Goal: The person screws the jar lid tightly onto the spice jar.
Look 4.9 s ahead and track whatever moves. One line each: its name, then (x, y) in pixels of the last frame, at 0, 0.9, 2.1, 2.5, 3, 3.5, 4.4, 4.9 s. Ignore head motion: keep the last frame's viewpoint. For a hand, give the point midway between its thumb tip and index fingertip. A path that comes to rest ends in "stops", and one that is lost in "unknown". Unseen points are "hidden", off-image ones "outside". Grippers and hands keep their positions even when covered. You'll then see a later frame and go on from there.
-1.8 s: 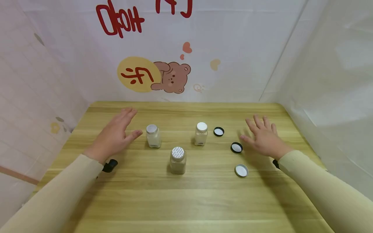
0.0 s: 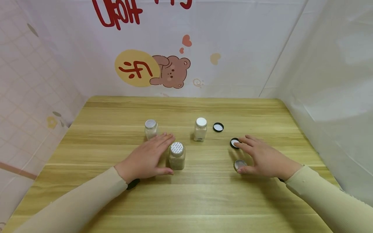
silver metal jar lid: (240, 165) (240, 166) (236, 163) (235, 161) (231, 157) (213, 153) (196, 149) (194, 149)
right hand: (237, 157) (241, 167) (238, 165) (237, 163) (232, 159) (212, 156) (194, 152) (192, 152)

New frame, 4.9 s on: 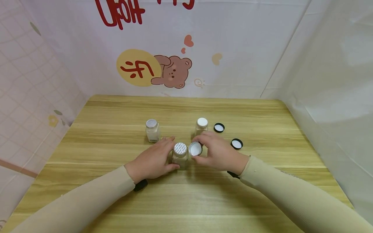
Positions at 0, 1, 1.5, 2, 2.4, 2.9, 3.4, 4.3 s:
silver metal jar lid: (195, 149) (192, 148) (190, 147) (185, 146) (182, 147) stops
right hand: (193, 152) (189, 152) (186, 151) (183, 151) (181, 152) stops

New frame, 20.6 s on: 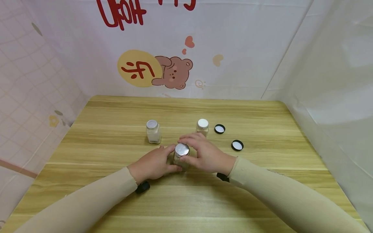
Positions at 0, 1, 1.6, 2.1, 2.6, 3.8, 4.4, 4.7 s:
left hand: (183, 161) (183, 161) (184, 160) (183, 162) (179, 160) (158, 127) (147, 125) (146, 127)
right hand: (180, 152) (179, 154) (180, 152) (181, 152) (187, 147) (219, 128) (234, 129) (235, 132)

